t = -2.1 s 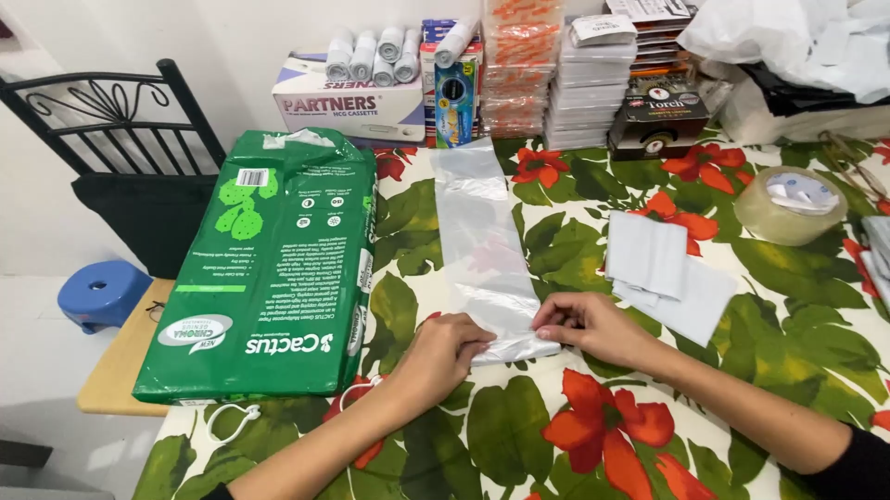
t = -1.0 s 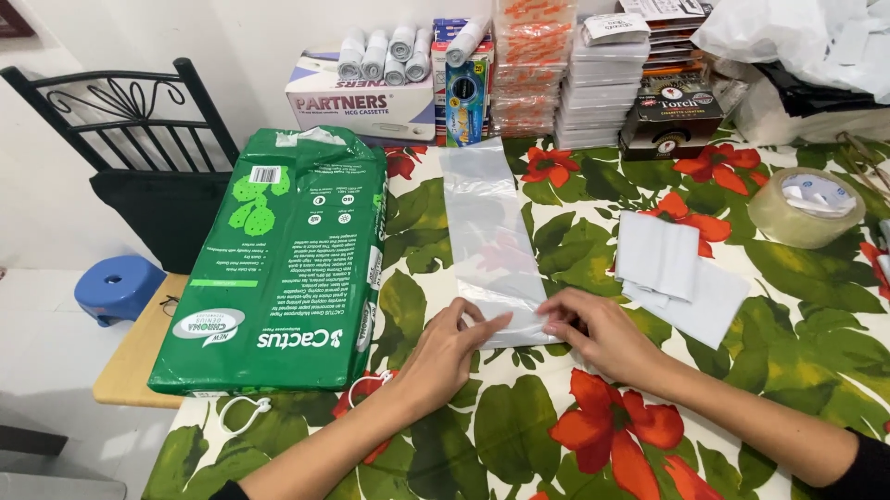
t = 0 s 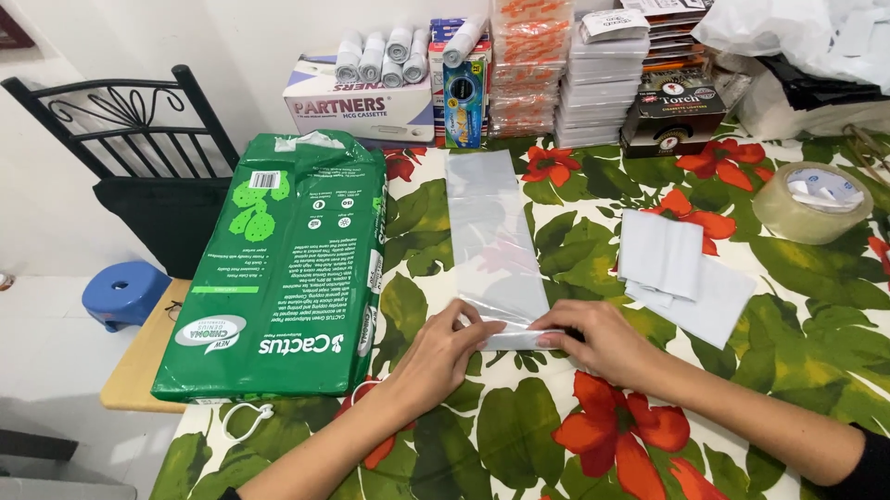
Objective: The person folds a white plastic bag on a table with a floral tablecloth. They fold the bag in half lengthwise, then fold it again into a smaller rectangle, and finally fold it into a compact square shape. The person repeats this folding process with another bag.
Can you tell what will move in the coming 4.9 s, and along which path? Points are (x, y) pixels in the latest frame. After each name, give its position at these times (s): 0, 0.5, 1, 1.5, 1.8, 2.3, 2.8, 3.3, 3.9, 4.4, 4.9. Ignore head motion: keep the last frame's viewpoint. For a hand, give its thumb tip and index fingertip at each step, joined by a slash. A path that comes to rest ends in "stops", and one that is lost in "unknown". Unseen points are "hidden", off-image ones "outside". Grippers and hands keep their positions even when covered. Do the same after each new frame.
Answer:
translucent white plastic bag: (494, 257) (493, 256) (495, 264) (515, 258) (514, 258) (510, 259) (511, 264) (512, 265) (514, 261) (520, 267) (520, 335)
left hand: (477, 340)/(502, 323) (471, 349)/(505, 325) (489, 353)/(499, 339) (495, 352)/(504, 335) (493, 352)/(504, 338) (488, 346)/(506, 326) (494, 359)/(511, 342) (506, 362)/(512, 347) (490, 343)/(520, 332) (517, 331)/(514, 309) (495, 325)/(498, 318)
right hand: (538, 339)/(528, 330) (535, 327)/(533, 320) (477, 237)/(476, 206) (512, 224)/(510, 186) (544, 375)/(541, 355) (557, 339)/(554, 325) (564, 336)/(562, 338) (554, 358)/(549, 351) (556, 333)/(555, 328) (554, 345)/(540, 323) (559, 416)/(467, 291)

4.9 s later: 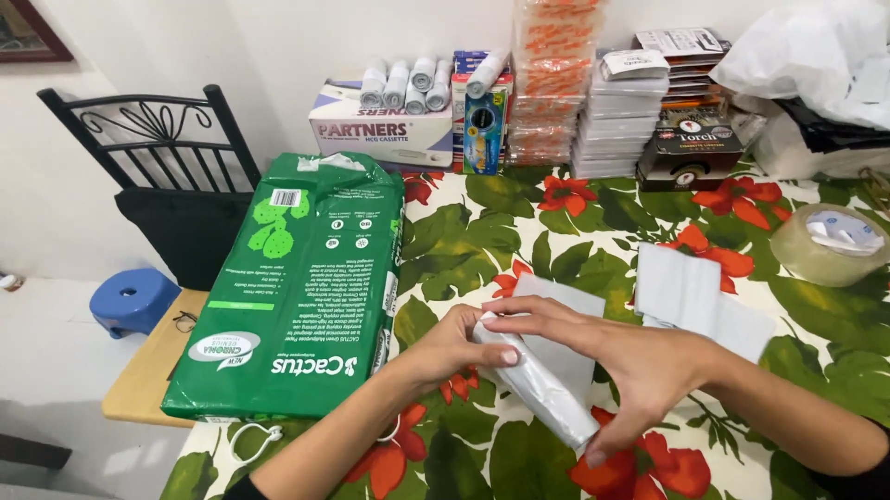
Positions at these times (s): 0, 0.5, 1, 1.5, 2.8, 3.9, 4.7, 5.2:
translucent white plastic bag: (542, 372) (539, 383) (555, 382) (594, 351) (625, 390) (550, 291) (593, 295) (570, 303)
left hand: (515, 359)/(517, 351) (519, 369)/(540, 331) (532, 364)/(539, 348) (556, 353)/(563, 339) (639, 360)/(648, 327) (551, 293)/(536, 286) (600, 300)/(581, 287) (592, 315)/(576, 300)
right hand: (586, 462)/(491, 325) (571, 490)/(471, 332) (611, 454)/(499, 339) (674, 440)/(556, 296) (731, 431)/(570, 285) (703, 179)/(727, 220) (715, 232)/(646, 167) (593, 291)/(569, 252)

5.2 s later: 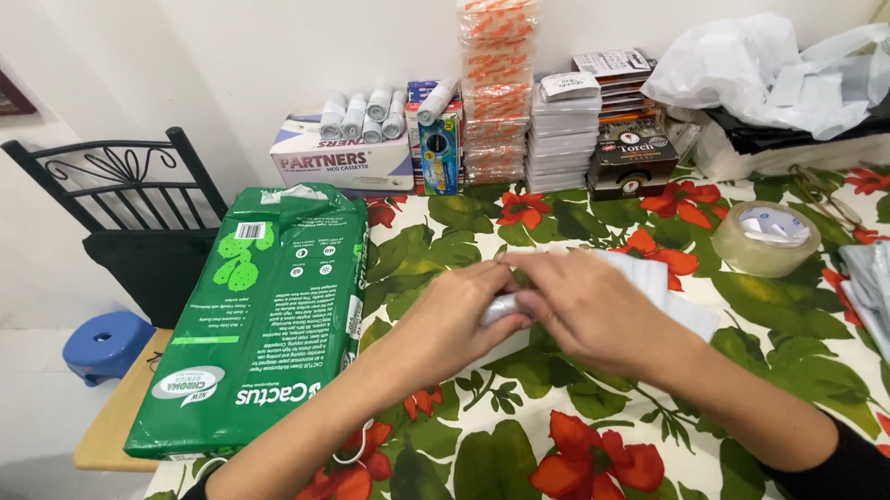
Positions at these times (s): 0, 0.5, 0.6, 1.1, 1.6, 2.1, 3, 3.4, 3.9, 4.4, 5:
translucent white plastic bag: (506, 312) (514, 331) (511, 335) (533, 335) (510, 314) (521, 328) (514, 323) (541, 328) (504, 323) (502, 333) (514, 327)
left hand: (528, 323)/(512, 310) (489, 346)/(480, 325) (483, 345)/(478, 331) (524, 345)/(498, 317) (503, 325)/(483, 319) (523, 339)/(500, 316) (482, 337)/(464, 339) (522, 330)/(500, 313) (506, 328)/(487, 320) (501, 334)/(480, 315) (494, 316)/(491, 284)
right hand: (523, 299)/(504, 265) (539, 347)/(523, 317) (553, 350)/(527, 320) (559, 346)/(541, 327) (585, 293)/(559, 254) (535, 339)/(523, 327) (550, 328)/(552, 321) (549, 345)/(558, 344) (522, 325)/(514, 292) (526, 329)/(518, 309) (538, 317)/(532, 314)

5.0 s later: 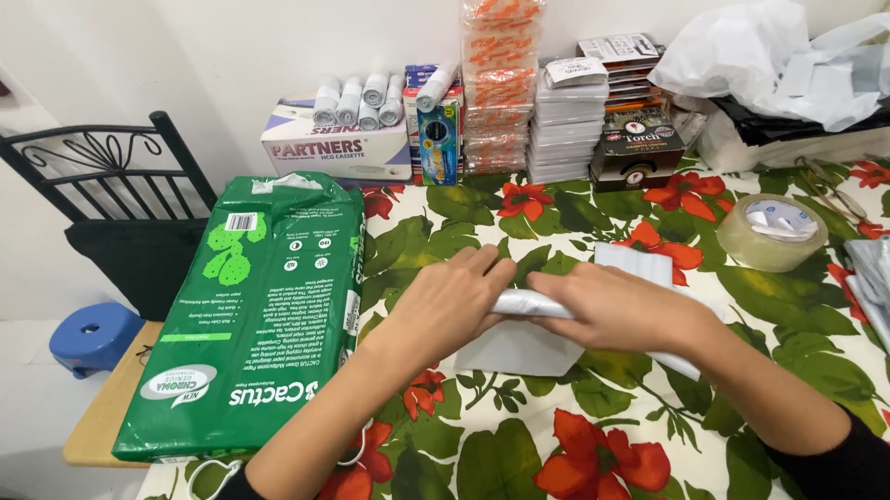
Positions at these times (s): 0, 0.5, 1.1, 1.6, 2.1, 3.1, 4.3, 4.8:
translucent white plastic bag: (520, 325) (526, 325) (528, 322) (545, 311) (527, 312) (497, 298) stops
left hand: (500, 313)/(497, 280) (514, 313)/(457, 328) (508, 323)/(454, 339) (517, 331)/(465, 341) (480, 310)/(448, 292) (490, 230)/(480, 228) (493, 346)/(502, 342) (496, 377)/(505, 353)
right hand: (546, 314)/(539, 311) (577, 302)/(562, 308) (558, 285)/(544, 309) (635, 222)/(550, 241) (545, 288)/(533, 269) (513, 368)/(505, 357) (525, 350)/(513, 333) (535, 360)/(533, 353)

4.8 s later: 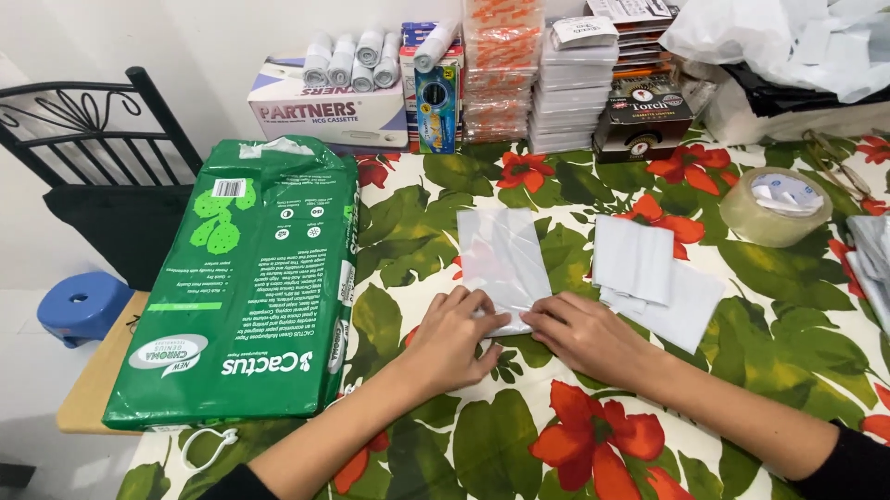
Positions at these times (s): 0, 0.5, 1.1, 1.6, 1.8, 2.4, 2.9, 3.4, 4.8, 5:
translucent white plastic bag: (503, 274) (508, 273) (509, 276) (512, 279) (511, 280) (507, 275) (514, 281) (510, 289) (508, 407) (476, 406)
left hand: (495, 349)/(505, 325) (483, 324)/(502, 312) (499, 351)/(509, 319) (488, 319)/(508, 306) (479, 321)/(509, 313) (489, 325)/(503, 306) (478, 313)/(504, 303) (498, 340)/(507, 311) (489, 349)/(504, 333) (484, 355)/(485, 353)
right hand: (534, 332)/(532, 325) (542, 317)/(542, 311) (535, 331)/(540, 320) (540, 315)/(541, 312) (541, 309)/(542, 308) (533, 314)/(537, 310) (538, 305)/(537, 287) (533, 325)/(536, 318) (556, 452)/(460, 323) (545, 458)/(448, 338)

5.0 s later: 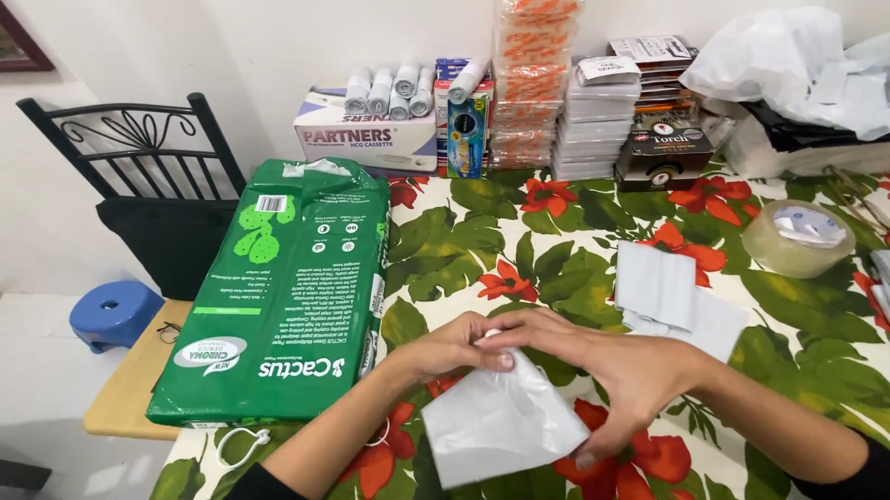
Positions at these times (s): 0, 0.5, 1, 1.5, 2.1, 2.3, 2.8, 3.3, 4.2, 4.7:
translucent white plastic bag: (506, 414) (511, 411) (508, 394) (512, 389) (519, 367) (522, 359) (523, 359) (544, 370) (544, 340) (531, 307)
left hand: (512, 367)/(512, 366) (511, 365)/(518, 359) (507, 367)/(512, 360) (508, 363)/(514, 360) (514, 338)/(516, 319) (516, 330)/(512, 317) (515, 332)/(514, 325) (538, 354)/(516, 322) (524, 359)/(522, 348) (490, 328)/(487, 317)
right hand: (578, 460)/(483, 345) (577, 463)/(486, 337) (583, 464)/(492, 339) (586, 445)/(497, 337) (531, 325)/(513, 288) (532, 322)/(515, 318) (526, 334)/(522, 328) (539, 356)/(538, 342) (562, 350)/(570, 339) (608, 291)/(612, 293)

